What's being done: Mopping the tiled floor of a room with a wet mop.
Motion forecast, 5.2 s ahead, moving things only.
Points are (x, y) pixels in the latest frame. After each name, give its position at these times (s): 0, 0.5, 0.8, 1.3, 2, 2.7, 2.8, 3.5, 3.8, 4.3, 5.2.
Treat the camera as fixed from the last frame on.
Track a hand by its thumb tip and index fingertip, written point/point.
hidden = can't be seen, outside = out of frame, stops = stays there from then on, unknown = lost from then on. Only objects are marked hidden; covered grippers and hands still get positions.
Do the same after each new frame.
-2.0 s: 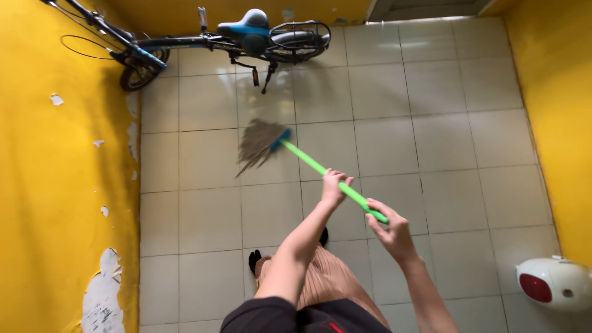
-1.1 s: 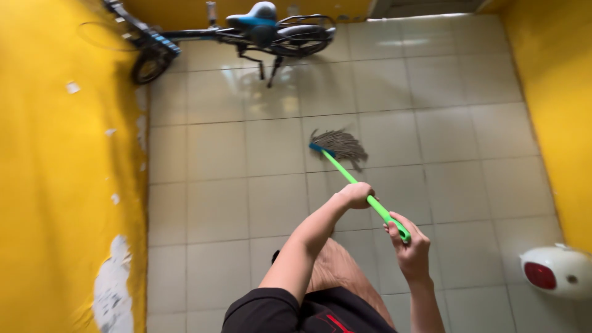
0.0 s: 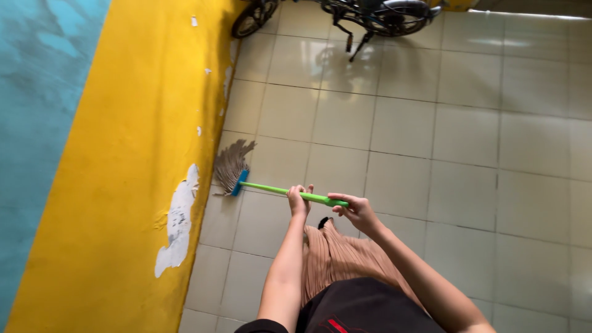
string mop with green handle: (275, 190) (373, 180) (457, 209) (466, 241) (285, 229) (253, 246) (262, 252) (415, 286) (471, 320) (417, 328) (218, 332)
left hand: (313, 187)/(305, 193) (406, 191)/(392, 196) (483, 246)/(468, 242) (487, 289)/(469, 276) (329, 241)/(319, 243) (298, 237)/(289, 244) (307, 242)/(298, 248) (449, 304)/(434, 302) outside outside (267, 315)/(258, 318)
right hand: (335, 209)/(329, 195) (442, 241)/(443, 226) (521, 312)/(529, 295) outside (332, 296)/(330, 284) (304, 295)/(298, 283) (319, 298)/(313, 287) outside outside outside outside

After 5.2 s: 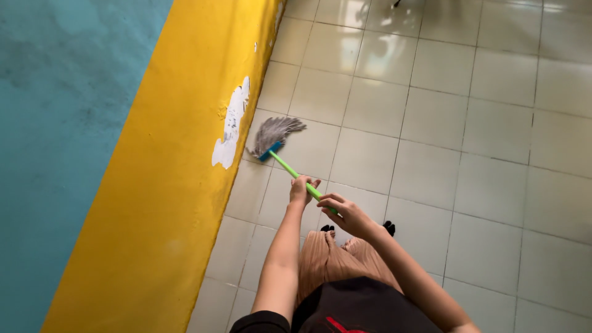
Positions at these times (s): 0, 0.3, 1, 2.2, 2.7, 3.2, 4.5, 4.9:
string mop with green handle: (289, 169) (294, 190) (421, 215) (390, 240) (273, 232) (285, 272) outside outside
left hand: (321, 182)/(312, 186) (331, 192)/(321, 200) (448, 234)/(431, 235) (407, 263)/(401, 257) (306, 243)/(299, 243) (326, 263)/(316, 271) outside outside
right hand: (324, 211)/(320, 206) (349, 222)/(343, 212) (490, 294)/(489, 283) (453, 319)/(447, 311) (308, 299)/(303, 289) outside/(339, 326) outside outside

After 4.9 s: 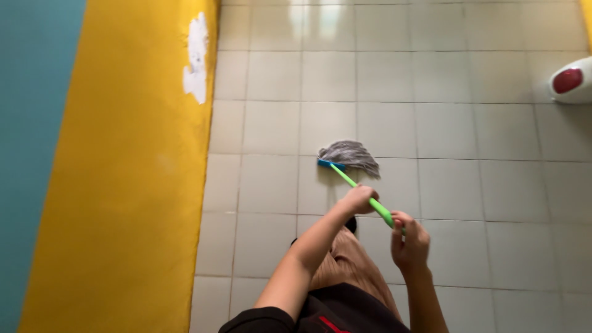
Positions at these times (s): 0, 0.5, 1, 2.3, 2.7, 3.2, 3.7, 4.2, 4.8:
string mop with green handle: (351, 182) (264, 191) (237, 232) outside outside outside outside outside outside
left hand: (377, 209)/(374, 206) (304, 199)/(297, 206) (278, 220)/(272, 235) outside outside outside outside outside outside
right hand: (399, 218)/(399, 218) (293, 230)/(292, 225) (282, 266)/(275, 255) outside outside outside outside outside outside

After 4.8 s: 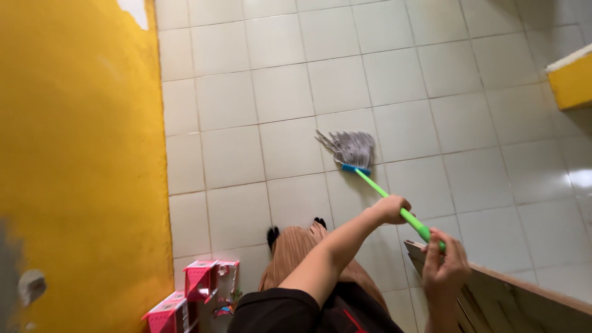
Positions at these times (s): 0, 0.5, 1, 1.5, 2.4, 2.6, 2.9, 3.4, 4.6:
string mop with green handle: (380, 191) (294, 206) (197, 248) (218, 289) (403, 282) (404, 280) (375, 246) (331, 193) outside
left hand: (413, 218)/(403, 217) (332, 214)/(331, 211) (244, 237)/(241, 241) (262, 261)/(258, 266) (450, 312)/(443, 303) (443, 307)/(442, 301) (407, 266)/(406, 261) (355, 209)/(354, 204) (307, 38)/(306, 34)
right hand: (433, 237)/(431, 229) (346, 231)/(342, 228) (235, 280)/(230, 274) (278, 308)/(266, 304) outside outside (455, 326)/(452, 315) (361, 231)/(360, 226) (299, 8)/(297, 3)

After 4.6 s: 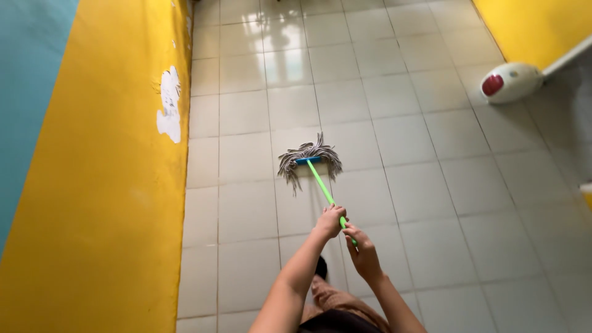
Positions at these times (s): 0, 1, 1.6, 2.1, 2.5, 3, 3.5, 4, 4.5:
string mop with green handle: (325, 190) (298, 61) (291, 19) outside outside outside outside outside outside
left hand: (346, 221)/(344, 216) (312, 96)/(313, 90) (310, 51)/(309, 47) (308, 15)/(308, 12) outside outside outside outside outside
right hand: (348, 235)/(345, 229) (306, 76)/(304, 73) (303, 24)/(300, 21) outside outside outside outside outside outside

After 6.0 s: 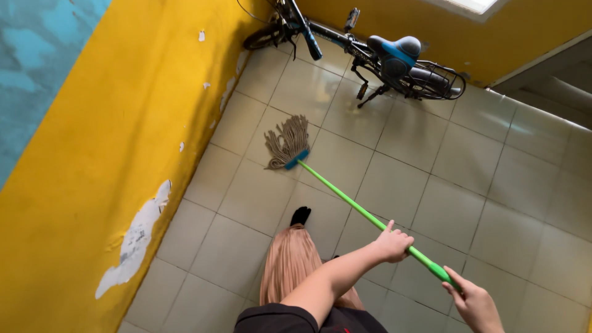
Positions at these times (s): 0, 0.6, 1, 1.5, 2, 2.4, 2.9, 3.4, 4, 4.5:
string mop with green handle: (352, 203) (276, 159) (293, 171) (424, 234) (486, 307) (428, 293) (281, 257) (226, 253) (316, 274) outside
left hand: (408, 254)/(406, 246) (313, 194)/(313, 188) (341, 197)/(333, 198) (467, 282)/(462, 277) outside (457, 329)/(444, 319) (325, 266)/(319, 265) (274, 250)/(265, 257) (361, 280)/(347, 280) outside
right hand: (444, 286)/(447, 267) (327, 211)/(328, 198) (351, 224)/(358, 214) outside outside outside outside/(336, 327) (266, 314)/(269, 300) outside outside

